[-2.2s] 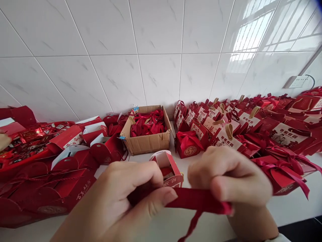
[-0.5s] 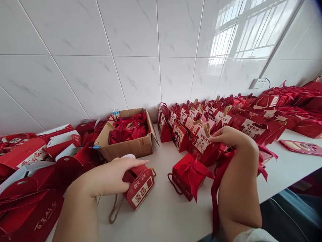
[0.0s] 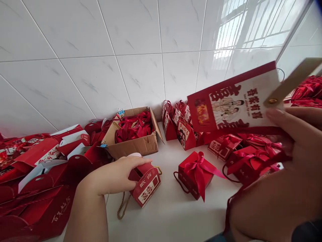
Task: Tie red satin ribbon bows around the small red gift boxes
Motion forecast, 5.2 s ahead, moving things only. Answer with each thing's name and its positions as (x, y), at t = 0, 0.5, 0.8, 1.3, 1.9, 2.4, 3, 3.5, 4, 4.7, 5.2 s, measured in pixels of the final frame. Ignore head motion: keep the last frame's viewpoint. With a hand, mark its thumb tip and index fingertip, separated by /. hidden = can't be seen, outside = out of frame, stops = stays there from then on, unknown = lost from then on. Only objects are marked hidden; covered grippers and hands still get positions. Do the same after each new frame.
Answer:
red satin ribbon: (217, 183) (210, 179) (211, 176) (199, 240) (202, 199) (202, 194) (201, 179) (198, 177) (175, 179) stops
red printed gift bag with gold tab: (195, 136) (180, 131) (169, 141) stops
red gift box with tied bow: (196, 175) (196, 175) (196, 175) (196, 175) (209, 154) (208, 154) (205, 150) (203, 149) stops

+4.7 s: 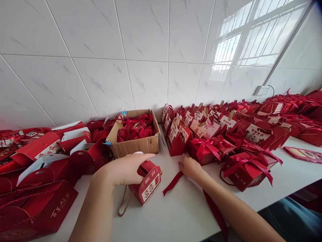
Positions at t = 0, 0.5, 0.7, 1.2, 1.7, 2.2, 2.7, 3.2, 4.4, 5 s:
small red gift box with rope handle: (147, 182) (148, 182) (148, 181) (149, 182) (147, 181) (159, 181) (165, 184) stops
red satin ribbon: (174, 182) (175, 180) (176, 179) (170, 190) (170, 191) (198, 186) (199, 191) (199, 192) (199, 194) (204, 165)
left hand: (148, 180)/(155, 156) (148, 180)/(154, 156) (149, 179)/(155, 156) (148, 180)/(155, 156) (136, 179)/(151, 155) (163, 174)/(152, 165) (162, 176)/(159, 176) (157, 159)/(160, 149) (163, 173)/(159, 163) (160, 141)/(165, 143)
right hand: (181, 162)/(184, 159) (182, 160)/(186, 150) (181, 159)/(186, 149) (177, 167)/(178, 155) (173, 167)/(173, 162) (173, 165)/(176, 177) (171, 169)/(178, 178) (170, 170)/(177, 179) (169, 172)/(180, 178) (196, 121)/(195, 138)

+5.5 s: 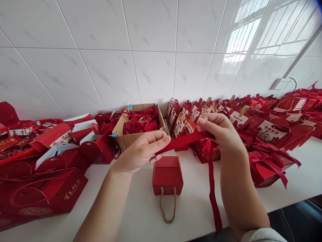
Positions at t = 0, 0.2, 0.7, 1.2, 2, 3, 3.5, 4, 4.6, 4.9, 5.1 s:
red satin ribbon: (209, 151) (214, 154) (188, 176) (199, 177) (205, 172) (200, 174) (188, 171) (179, 147) (190, 160) (186, 164) (185, 164)
left hand: (171, 139)/(162, 150) (171, 147)/(168, 151) (181, 154)/(179, 155) (171, 165)/(171, 165) (173, 166)/(175, 166) (176, 161)/(173, 166) (162, 133)/(164, 139) (138, 129)/(144, 135) (153, 169)/(146, 173) stops
right hand: (197, 121)/(201, 132) (200, 130)/(199, 128) (184, 156)/(180, 157) (190, 163)/(194, 164) (188, 157)/(193, 160) (182, 159)/(190, 164) (175, 143)/(177, 150) (175, 137)/(175, 152) (179, 145)/(183, 153) (173, 159)/(174, 163) (176, 160)/(177, 164)

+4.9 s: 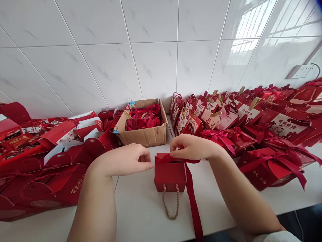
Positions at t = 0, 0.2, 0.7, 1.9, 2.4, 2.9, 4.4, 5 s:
small red gift box with rope handle: (170, 173) (170, 173) (170, 174) (160, 170) stops
red satin ribbon: (189, 161) (188, 161) (188, 160) (187, 160) (188, 160) (186, 160) (183, 151) (180, 137)
left hand: (152, 165)/(146, 170) (153, 164)/(147, 169) (153, 165)/(148, 169) (152, 161)/(153, 161) (152, 160)/(150, 164) (146, 150)/(143, 154) (110, 116)/(110, 116) (127, 117)/(124, 110)
right hand: (175, 156)/(175, 160) (178, 157)/(179, 161) (177, 154)/(178, 158) (173, 152)/(174, 157) (173, 153)/(174, 158) (172, 154)/(175, 159) (189, 142)/(189, 139) (189, 127)/(190, 122)

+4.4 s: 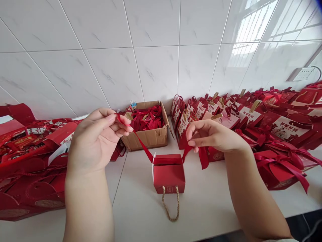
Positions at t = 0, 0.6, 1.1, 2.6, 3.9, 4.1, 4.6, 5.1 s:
red satin ribbon: (185, 153) (182, 139) (191, 133) (179, 132) (178, 135) (177, 137) stops
left hand: (115, 119)/(115, 118) (131, 119)/(129, 112) (131, 117)/(126, 112) (129, 117)/(126, 107) (121, 113)/(115, 109) (119, 113)/(113, 109) (119, 113)/(106, 111) (121, 113)/(108, 111)
right hand: (191, 144)/(191, 141) (191, 129)/(192, 124) (196, 129)/(197, 125) (187, 111)/(185, 112) (187, 111)/(187, 108) (187, 112)/(186, 109) (186, 114)/(185, 111) (186, 114)/(184, 111)

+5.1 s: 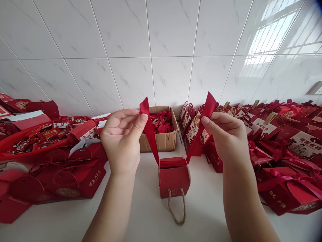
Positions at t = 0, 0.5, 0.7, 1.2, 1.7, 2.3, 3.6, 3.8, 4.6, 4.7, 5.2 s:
red satin ribbon: (194, 143) (194, 143) (194, 143) (181, 129) (181, 131) (178, 132) (174, 132) (173, 129) (171, 132) (171, 134) (169, 145)
left hand: (146, 116)/(137, 113) (147, 117)/(138, 113) (148, 117)/(140, 114) (180, 134)/(173, 122) (181, 135)/(169, 119) (178, 142)/(178, 131) (167, 137)/(172, 133) (164, 132)/(166, 130) (150, 129)/(152, 124) (147, 131)/(150, 128) (137, 140)/(140, 139)
right hand: (203, 120)/(202, 118) (203, 120)/(201, 118) (203, 120)/(200, 119) (183, 135)/(175, 134) (184, 132)/(180, 147) (185, 127)/(183, 146) (181, 134)/(188, 147) (185, 129)/(186, 142) (194, 127)/(205, 140) (195, 129)/(206, 141) (201, 138)/(216, 145)

